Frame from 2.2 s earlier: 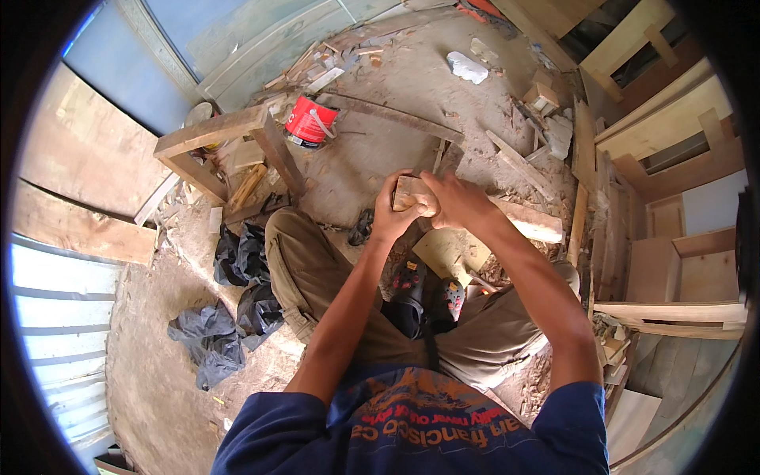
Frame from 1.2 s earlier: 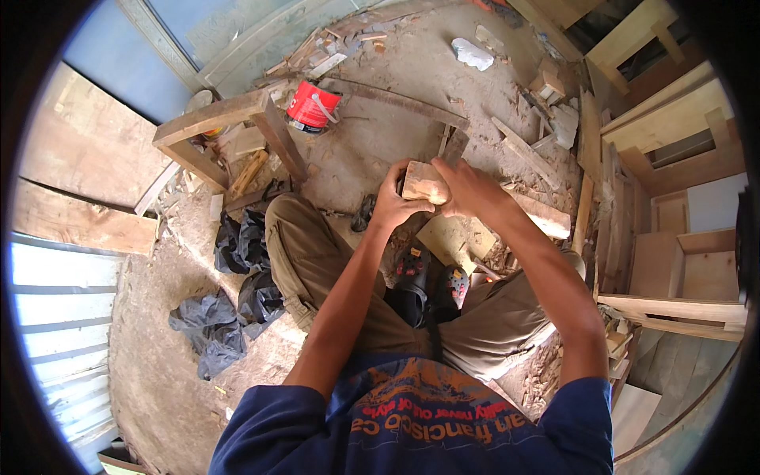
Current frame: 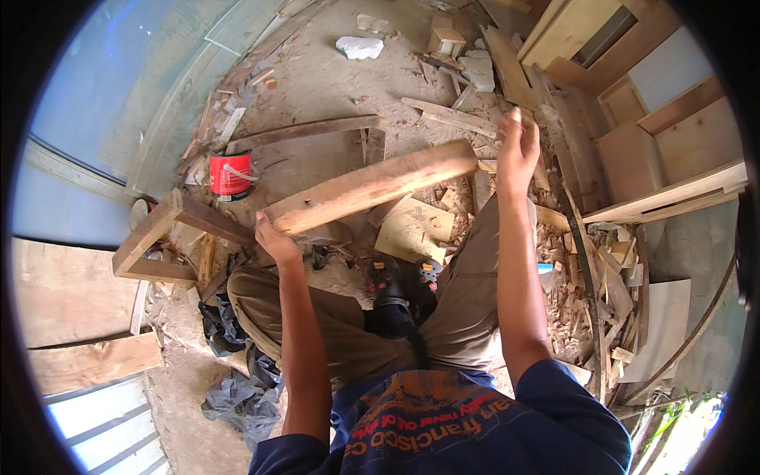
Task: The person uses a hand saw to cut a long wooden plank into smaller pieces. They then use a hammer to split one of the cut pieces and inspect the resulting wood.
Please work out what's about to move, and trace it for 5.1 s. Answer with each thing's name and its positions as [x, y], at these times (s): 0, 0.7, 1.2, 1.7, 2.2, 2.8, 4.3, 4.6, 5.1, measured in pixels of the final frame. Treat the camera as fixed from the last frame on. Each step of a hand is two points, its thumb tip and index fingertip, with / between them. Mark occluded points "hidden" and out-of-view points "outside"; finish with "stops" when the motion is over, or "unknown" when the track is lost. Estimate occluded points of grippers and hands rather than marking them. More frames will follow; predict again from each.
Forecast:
reddish-brown wooden block: [374, 196] [364, 188] [379, 186] [432, 122] [421, 174] [438, 192] stops
grey-brown wooden block: [366, 177] [356, 167] [370, 165] [317, 218] [321, 221] [340, 231] [311, 214] [329, 217] hidden
left hand: [257, 213]/[273, 206] [259, 215]/[270, 204] [283, 205]/[291, 191] [263, 211]/[279, 200] [288, 202]/[295, 198] [330, 214]/[335, 201] [281, 226]/[287, 220] [398, 215]/[397, 217] [498, 237]/[493, 234]
right hand: [507, 117]/[500, 116] [448, 136]/[443, 121] [466, 132]/[460, 131] [469, 146]/[464, 152] [406, 206]/[423, 188] [342, 254]/[352, 215] [341, 238]/[350, 212] [425, 229]/[439, 218] [531, 263]/[535, 260]

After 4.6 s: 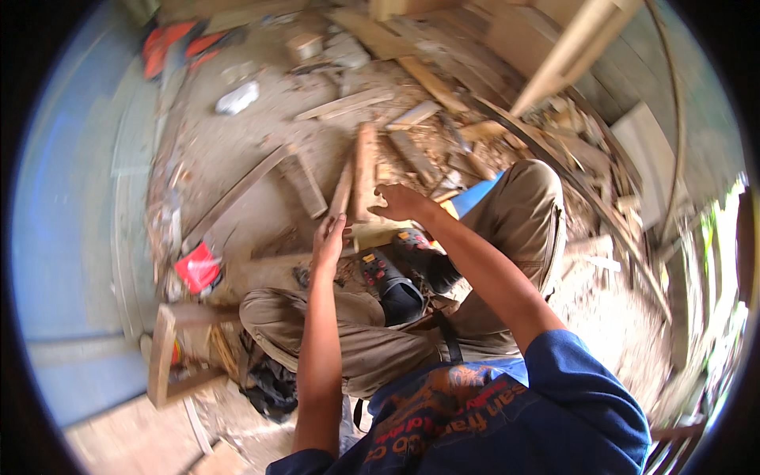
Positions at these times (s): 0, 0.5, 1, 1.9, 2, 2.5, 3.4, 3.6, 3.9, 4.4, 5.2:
long dark wooden plank: [560, 170] [560, 170] [560, 170] [546, 187] [546, 190] [565, 145] [567, 200] [549, 188] [535, 185] [521, 167] [513, 140]
left hand: [341, 214]/[343, 216] [435, 176]/[431, 176] [487, 125]/[481, 126] [488, 134]/[481, 136] [494, 135]/[488, 136] [496, 95]/[493, 97] [467, 90]/[463, 96] [465, 88]/[462, 94] [454, 90]/[450, 98] [440, 80]/[437, 88] [447, 97]/[442, 104]
right hand: [371, 211]/[379, 194] [483, 179]/[485, 174] [555, 142]/[558, 139] [572, 215]/[578, 205] [573, 218]/[579, 209] [510, 126]/[513, 125] [551, 220]/[545, 234] [551, 206]/[544, 220] [558, 204]/[550, 217] [547, 185]/[541, 195] [499, 217]/[500, 225]

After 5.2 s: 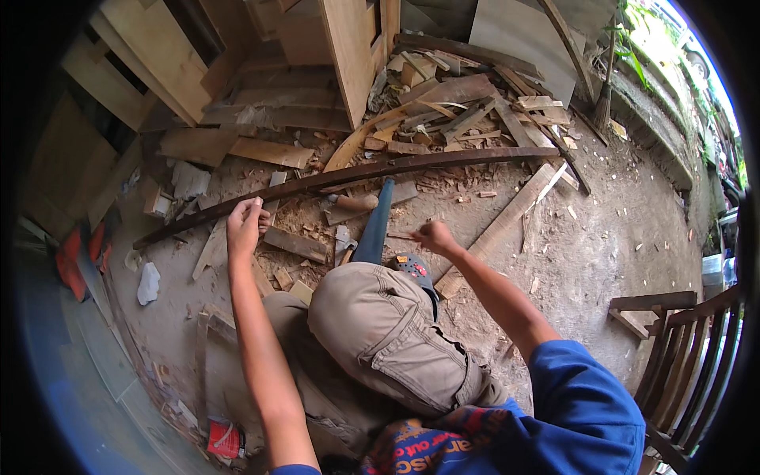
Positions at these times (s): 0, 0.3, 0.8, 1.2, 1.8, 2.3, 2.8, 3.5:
long dark wooden plank: [350, 175] [350, 175] [350, 175] [392, 158] [325, 190] [276, 220] stops
left hand: [259, 197]/[264, 204] [274, 192]/[277, 199] [299, 178]/[304, 184] [274, 188]/[280, 195] [256, 198]/[262, 203] [228, 267]/[232, 270] [235, 290]/[236, 293] [234, 350]/[233, 353]
right hand: [411, 236]/[419, 241] [476, 235]/[481, 236] [462, 175]/[465, 158] [462, 160]/[462, 153] [399, 185]/[394, 170] [339, 175]/[340, 169] [338, 175]/[335, 165] [314, 304]/[323, 286]

